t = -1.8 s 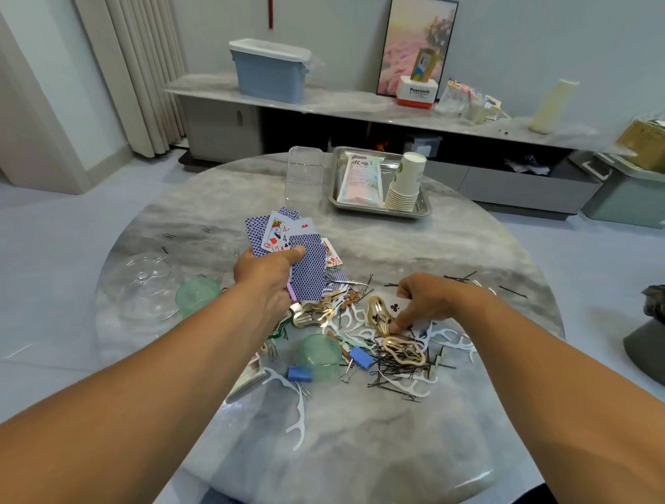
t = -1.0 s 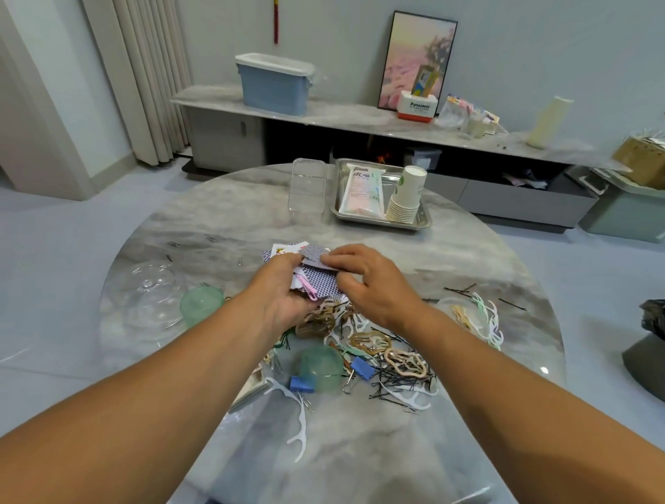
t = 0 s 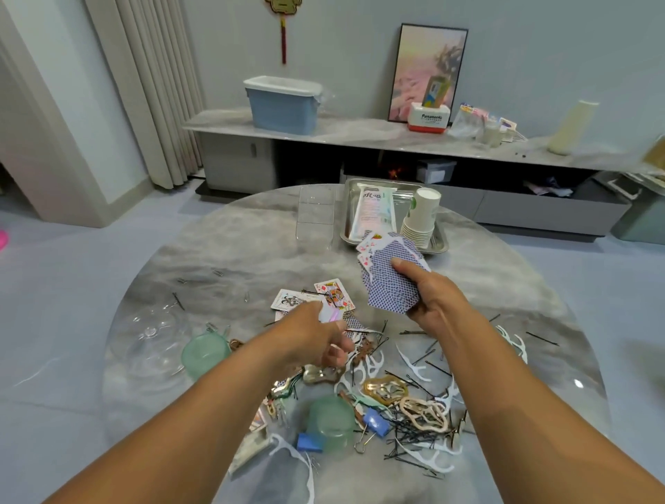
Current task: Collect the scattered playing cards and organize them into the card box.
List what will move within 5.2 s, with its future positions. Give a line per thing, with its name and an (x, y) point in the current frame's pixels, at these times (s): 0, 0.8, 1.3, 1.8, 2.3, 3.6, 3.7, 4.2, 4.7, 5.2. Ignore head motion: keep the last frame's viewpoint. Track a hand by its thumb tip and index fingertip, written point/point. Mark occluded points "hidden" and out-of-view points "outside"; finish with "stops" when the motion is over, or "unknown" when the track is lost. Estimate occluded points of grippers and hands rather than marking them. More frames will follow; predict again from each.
stack of blue-backed playing cards: (393, 272) (330, 288) (323, 292) (370, 291) (399, 278) (396, 300) (402, 297) (380, 285) (420, 288) (416, 292)
spades playing card: hidden hidden hidden hidden (279, 381) (291, 380) (296, 362) (345, 294) hidden hidden
blue-backed playing card: hidden (275, 357) (275, 357) (314, 332) (299, 341) hidden hidden hidden hidden hidden
pink hair clip: (335, 316) (360, 384) stops
left hand: (343, 324)/(337, 314) (309, 329)/(292, 301) (315, 328)/(291, 278) (316, 352)/(292, 327) (318, 330)/(307, 307) (307, 378)/(295, 346) (310, 360)/(301, 339) (346, 296)/(353, 293) (343, 346)/(342, 323) (349, 347)/(337, 311)
right hand: (385, 265)/(391, 269) (318, 278)/(341, 283) (314, 286)/(327, 279) (368, 305)/(379, 263) (387, 276)/(401, 269) (395, 306)/(404, 291) (395, 298)/(410, 284) (372, 282)/(374, 281) (409, 284)/(427, 277) (407, 286)/(426, 277)

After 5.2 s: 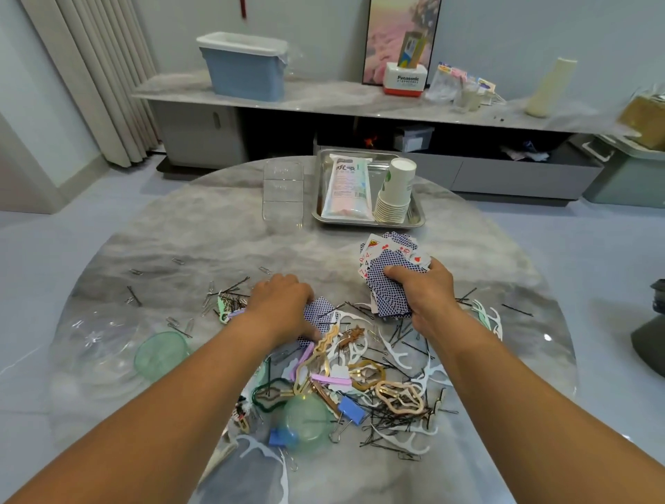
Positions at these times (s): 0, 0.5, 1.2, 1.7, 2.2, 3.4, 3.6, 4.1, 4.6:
stack of blue-backed playing cards: (391, 272) (385, 272) (374, 261) (377, 256) (351, 429) (348, 426) (345, 441) (347, 454) (335, 444)
blue-backed playing card: (319, 315) (323, 321) (323, 286) (331, 278) hidden hidden hidden hidden hidden
left hand: (323, 333)/(310, 295) (302, 334)/(296, 321) (312, 283)/(304, 283) (324, 280)/(342, 261) (332, 467)/(301, 390) (340, 459)/(315, 367) (346, 481)/(328, 392) (358, 486)/(343, 408) (370, 483)/(337, 408)
right hand: (381, 267)/(401, 255) (376, 269)/(395, 254) (367, 264)/(381, 246) (371, 258)/(382, 235) (345, 452)/(357, 404) (355, 461)/(350, 404) (348, 481)/(347, 409) (370, 453)/(386, 391) (364, 399)/(334, 395)

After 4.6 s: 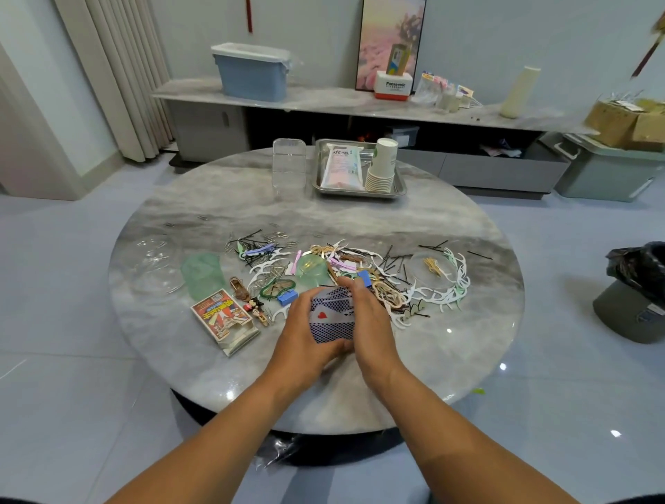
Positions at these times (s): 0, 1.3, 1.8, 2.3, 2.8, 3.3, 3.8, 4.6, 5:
stack of blue-backed playing cards: (332, 315) (334, 321) (337, 319) (339, 327) (343, 324) (342, 332) (340, 329) (292, 282) (314, 293)
left hand: (358, 342)/(334, 293) (344, 354)/(328, 285) (346, 354)/(333, 284) (358, 349)/(337, 292) (355, 348)/(339, 294) (360, 351)/(342, 294) (353, 345)/(338, 324) (298, 270)/(311, 273) (334, 305)/(323, 279)
right hand: (354, 280)/(332, 281) (317, 308)/(341, 281) (313, 307)/(340, 283) (347, 292)/(359, 299) (378, 302)/(370, 287) (375, 299)/(364, 287) (345, 324)/(346, 294) (305, 342)/(301, 331) (318, 283)/(321, 293)

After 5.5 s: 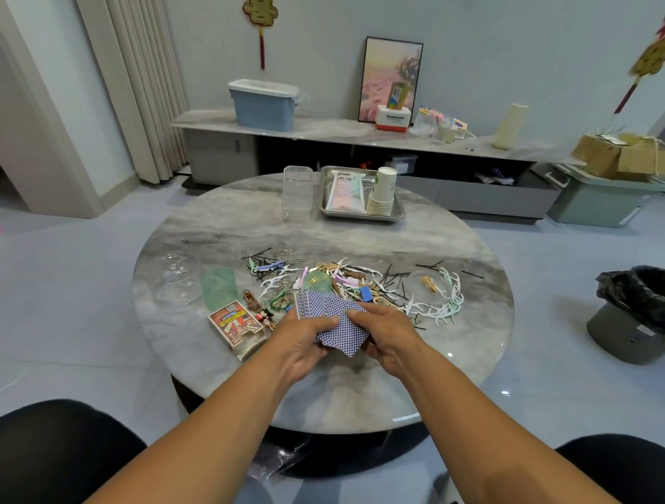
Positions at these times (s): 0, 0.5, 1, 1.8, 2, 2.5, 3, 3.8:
stack of blue-backed playing cards: (330, 318) (331, 311) (334, 279) (323, 277) (325, 273) (327, 279) (329, 280) (308, 273)
left hand: (340, 326)/(334, 304) (330, 312)/(327, 308) (332, 276)/(328, 272) (335, 278)/(320, 266) (332, 273)/(319, 263) (337, 278)/(325, 271) (337, 282)/(322, 272) (323, 276)/(311, 264)
right hand: (345, 313)/(349, 308) (349, 310)/(353, 307) (362, 276)/(358, 269) (345, 273)/(353, 269) (354, 272)/(355, 267) (341, 277)/(336, 279) (354, 273)/(356, 259) (380, 263)/(381, 260)

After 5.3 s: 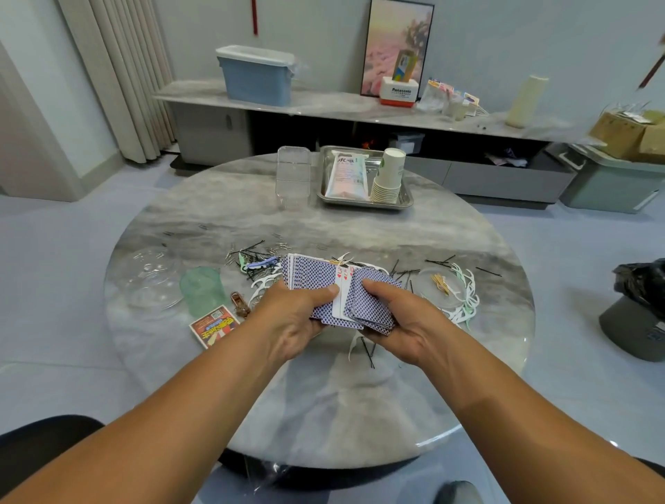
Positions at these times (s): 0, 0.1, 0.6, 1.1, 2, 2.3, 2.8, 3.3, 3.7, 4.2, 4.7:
left hand: (338, 297)/(335, 283) (342, 293)/(335, 282) (331, 279)/(331, 279) (324, 285)/(331, 283) (333, 283)/(315, 270) (314, 275)/(328, 275) (328, 281)/(336, 277) (340, 289)/(328, 277) (325, 280)/(312, 276) (328, 269)/(349, 282) (330, 281)/(324, 272)
right hand: (357, 287)/(354, 289) (351, 289)/(347, 289) (354, 287)/(351, 288) (357, 288)/(355, 289) (368, 275)/(361, 274) (365, 282)/(360, 281) (357, 283)/(354, 278) (355, 282)/(355, 274) (373, 275)/(375, 272) (348, 287)/(341, 288) (365, 278)/(359, 280)

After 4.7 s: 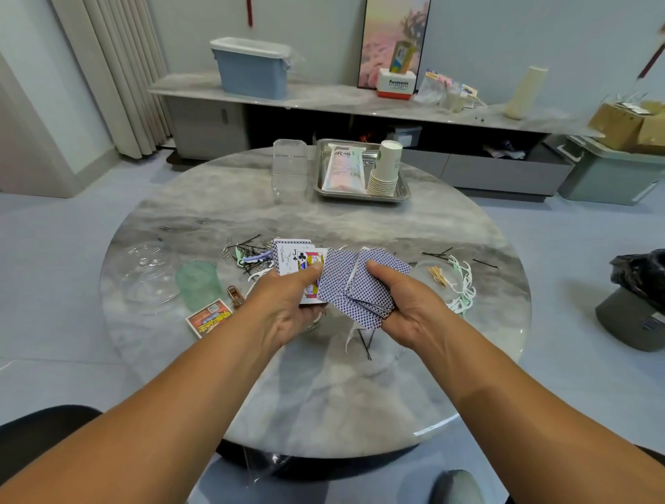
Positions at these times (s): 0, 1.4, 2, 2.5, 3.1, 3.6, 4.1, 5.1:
stack of blue-backed playing cards: (341, 281) (349, 279) (354, 273) (342, 273) (348, 278) (341, 274) (337, 278) (423, 246)
left hand: (326, 273)/(320, 264) (320, 274)/(314, 266) (322, 254)/(328, 258) (319, 269)/(312, 259) (325, 260)/(333, 261) (321, 264)/(324, 253) (332, 271)/(326, 259) (409, 388)/(422, 353)
right hand: (362, 270)/(355, 272) (368, 263)/(368, 264) (368, 259)/(365, 258) (361, 261)/(357, 258) (356, 267)/(352, 262) (354, 270)/(351, 263) (340, 276)/(335, 266) (411, 232)/(424, 228)

